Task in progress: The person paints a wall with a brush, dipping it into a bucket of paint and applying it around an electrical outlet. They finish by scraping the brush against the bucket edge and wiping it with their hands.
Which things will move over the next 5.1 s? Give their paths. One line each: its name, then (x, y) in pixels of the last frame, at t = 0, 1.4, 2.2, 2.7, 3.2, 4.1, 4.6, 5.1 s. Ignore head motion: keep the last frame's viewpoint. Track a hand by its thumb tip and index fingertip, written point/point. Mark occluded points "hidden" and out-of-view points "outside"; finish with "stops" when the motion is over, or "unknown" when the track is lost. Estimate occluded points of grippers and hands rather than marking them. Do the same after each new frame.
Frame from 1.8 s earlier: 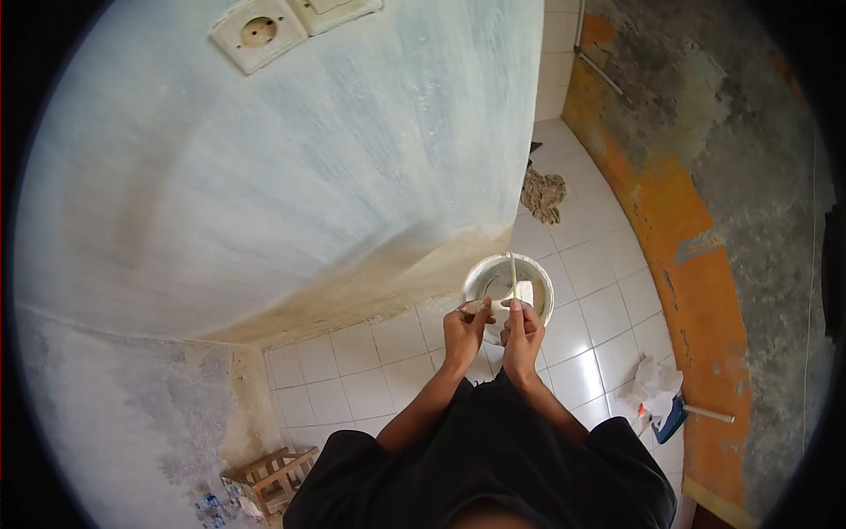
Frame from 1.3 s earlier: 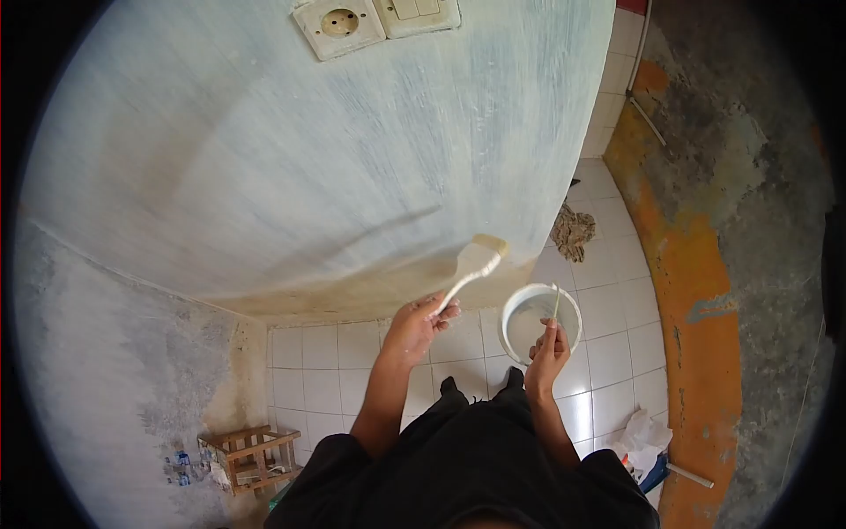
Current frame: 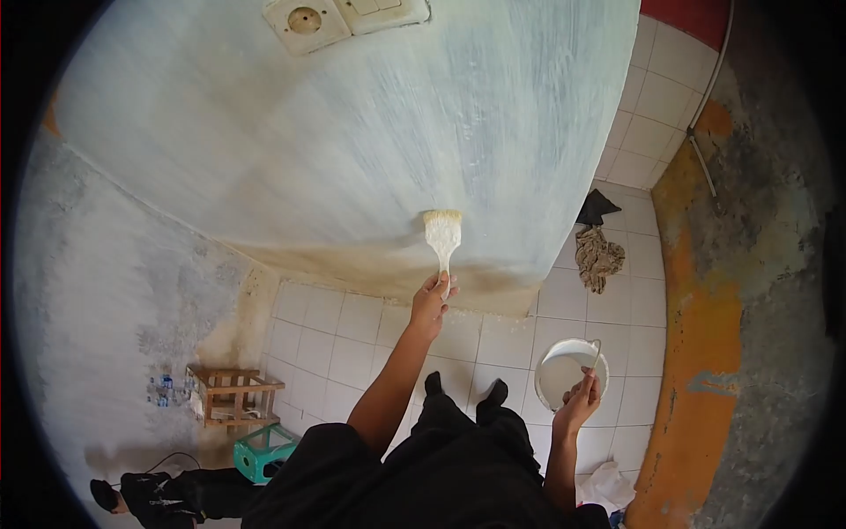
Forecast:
white paint brush: (443, 243) (340, 104) (430, 268) (316, 165) (409, 223) (337, 204) (327, 163) (400, 263)
small paint bucket: (571, 376) (553, 366) (532, 365) (487, 352) (491, 346) (479, 350) (477, 356) (487, 357)
left hand: (446, 275)/(448, 274) (318, 155)/(338, 159) (427, 281)/(432, 288) (307, 209)/(326, 212) (401, 255)/(409, 259) (330, 240)/(344, 245) (321, 204)/(333, 203) (396, 285)/(403, 288)
right hand: (596, 372)/(581, 371) (581, 359)/(571, 361) (570, 359)/(560, 362) (523, 342)/(512, 348) (524, 340)/(515, 346) (508, 343)/(499, 348) (507, 347)/(499, 352) (512, 344)/(506, 350)

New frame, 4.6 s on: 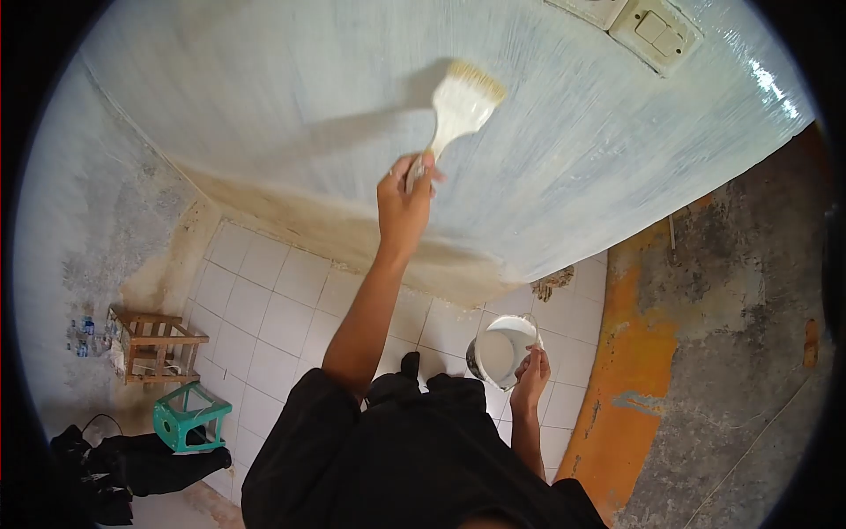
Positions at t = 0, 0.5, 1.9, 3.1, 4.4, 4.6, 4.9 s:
white paint brush: (456, 116) (412, 237) (482, 83) (511, 301) (505, 306) (486, 316) (474, 358)
small paint bucket: (505, 352) (515, 353) (504, 355) (522, 317) (534, 323) (525, 330) (510, 325)
left hand: (433, 160)/(435, 162) (404, 260)/(407, 264) (462, 130)/(476, 143) (508, 292)/(503, 285) (490, 298)/(483, 296) (466, 317)/(457, 326) (449, 354)/(446, 362)
right hand: (537, 347)/(527, 351) (543, 345)/(534, 349) (520, 350)/(511, 349) (544, 316)/(530, 318) (565, 326)/(550, 328) (555, 328)/(541, 330) (533, 322)/(518, 325)

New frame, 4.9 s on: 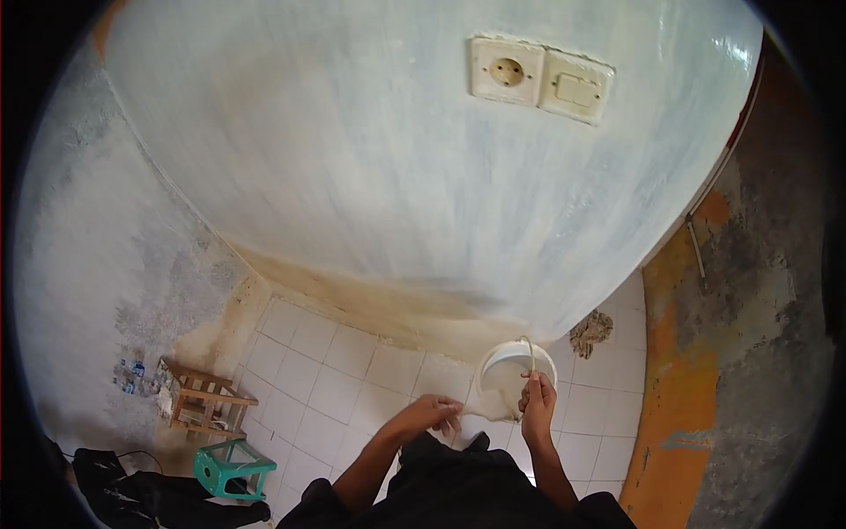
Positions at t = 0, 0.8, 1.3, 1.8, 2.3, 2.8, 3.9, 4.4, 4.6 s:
white paint brush: (484, 409) (391, 248) (396, 173) (430, 296) (428, 304) (399, 187) (434, 292) (422, 251) (404, 190)
small paint bucket: (516, 378) (459, 369) (497, 391) (509, 395) (510, 390) (508, 396) (530, 399) (520, 397) (519, 396)
left hand: (461, 405)/(461, 413) (370, 274)/(380, 291) (387, 207)/(395, 226) (424, 314)/(429, 322) (426, 311)/(430, 323) (378, 207)/(396, 223) (426, 313)/(434, 322) (414, 258)/(423, 273) (388, 216)/(410, 227)
right hand: (536, 374)/(523, 377) (482, 366)/(472, 368) (519, 388)/(509, 390) (539, 395)/(529, 395) (530, 388)/(521, 390) (536, 393)/(527, 394) (555, 391)/(546, 391) (544, 390)/(535, 390) (544, 387)/(535, 388)

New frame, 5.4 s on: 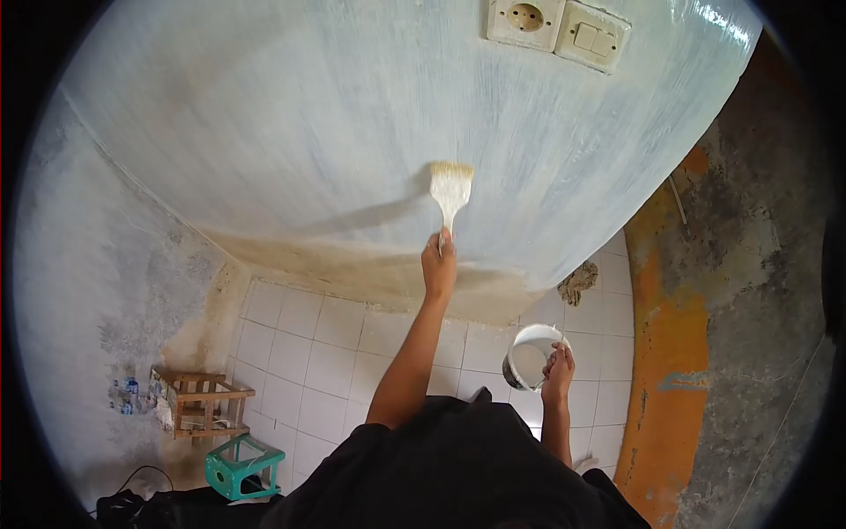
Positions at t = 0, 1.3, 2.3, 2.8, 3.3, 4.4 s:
white paint brush: (449, 198) (450, 135) (468, 228) (493, 145) (454, 275) (539, 81)
small paint bucket: (537, 357) (542, 363) (546, 360) (545, 361) (564, 366) (591, 370)
left hand: (447, 229)/(454, 241) (446, 178)/(461, 193) (467, 242)/(473, 256) (482, 186)/(489, 202) (448, 290)/(453, 301) (506, 105)/(521, 123)
right hand: (561, 345)/(554, 346) (566, 351)/(558, 352) (567, 349)/(559, 349) (566, 351)/(558, 353) (583, 358)/(575, 359) (608, 361)/(603, 363)

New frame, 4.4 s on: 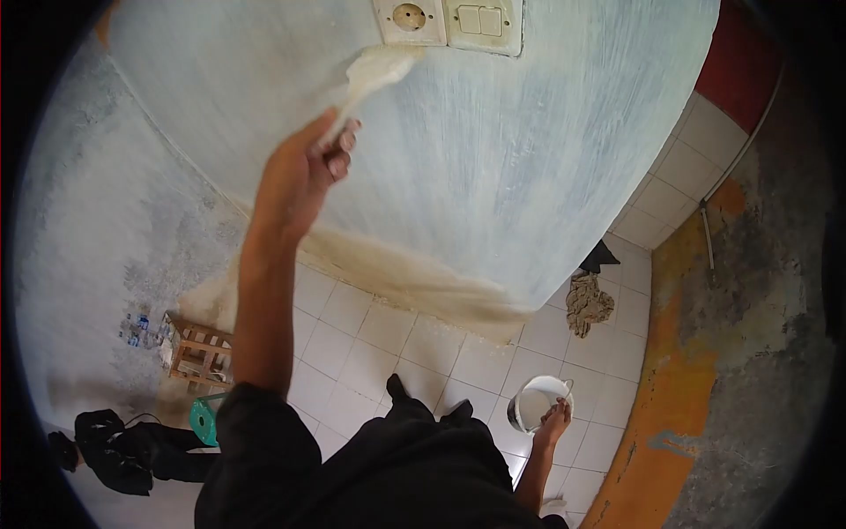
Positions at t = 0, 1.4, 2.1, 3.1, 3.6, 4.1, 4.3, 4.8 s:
white paint brush: (370, 79) (415, 275) (333, 137) (379, 256) (318, 143) (363, 205) (376, 256) (348, 209)
small paint bucket: (541, 405) (491, 383) (470, 371) (421, 357) (405, 332) (415, 338) (418, 340) (411, 333)
left hand: (327, 110)/(353, 122) (411, 289)/(413, 299) (312, 174)/(331, 186) (376, 267)/(381, 278) (296, 179)/(317, 184) (350, 232)/(359, 239) (368, 271)/(373, 280) (337, 222)/(344, 234)
right hand: (564, 400)/(556, 401) (517, 378)/(509, 382) (491, 362)/(484, 366) (440, 356)/(434, 363) (424, 332)/(418, 339) (429, 336)/(423, 341) (433, 335)/(427, 340) (429, 328)/(422, 335)

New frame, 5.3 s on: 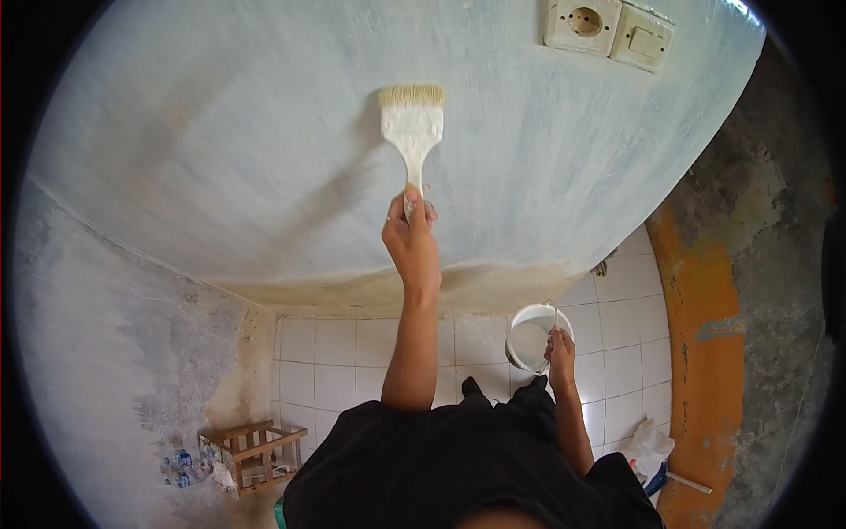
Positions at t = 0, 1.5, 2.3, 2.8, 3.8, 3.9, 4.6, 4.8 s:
white paint brush: (412, 136) (493, 328) (509, 327) (518, 317) (468, 280) (444, 252) (300, 49) (293, 33)
small paint bucket: (538, 339) (503, 331) (521, 338) (524, 338) (536, 333) (538, 334) (547, 344) (551, 345)
left hand: (413, 188)/(429, 191) (484, 329)/(486, 320) (500, 325)/(502, 318) (511, 320)/(512, 316) (445, 297)/(458, 280) (421, 272)/(434, 254) (274, 104)/(280, 64) (294, 116)/(302, 84)
right hand: (557, 327)/(550, 335) (518, 318)/(505, 327) (538, 317)/(524, 327) (542, 315)/(532, 324) (552, 312)/(540, 318) (556, 314)/(543, 319) (569, 321)/(557, 325) (570, 322)/(560, 327)

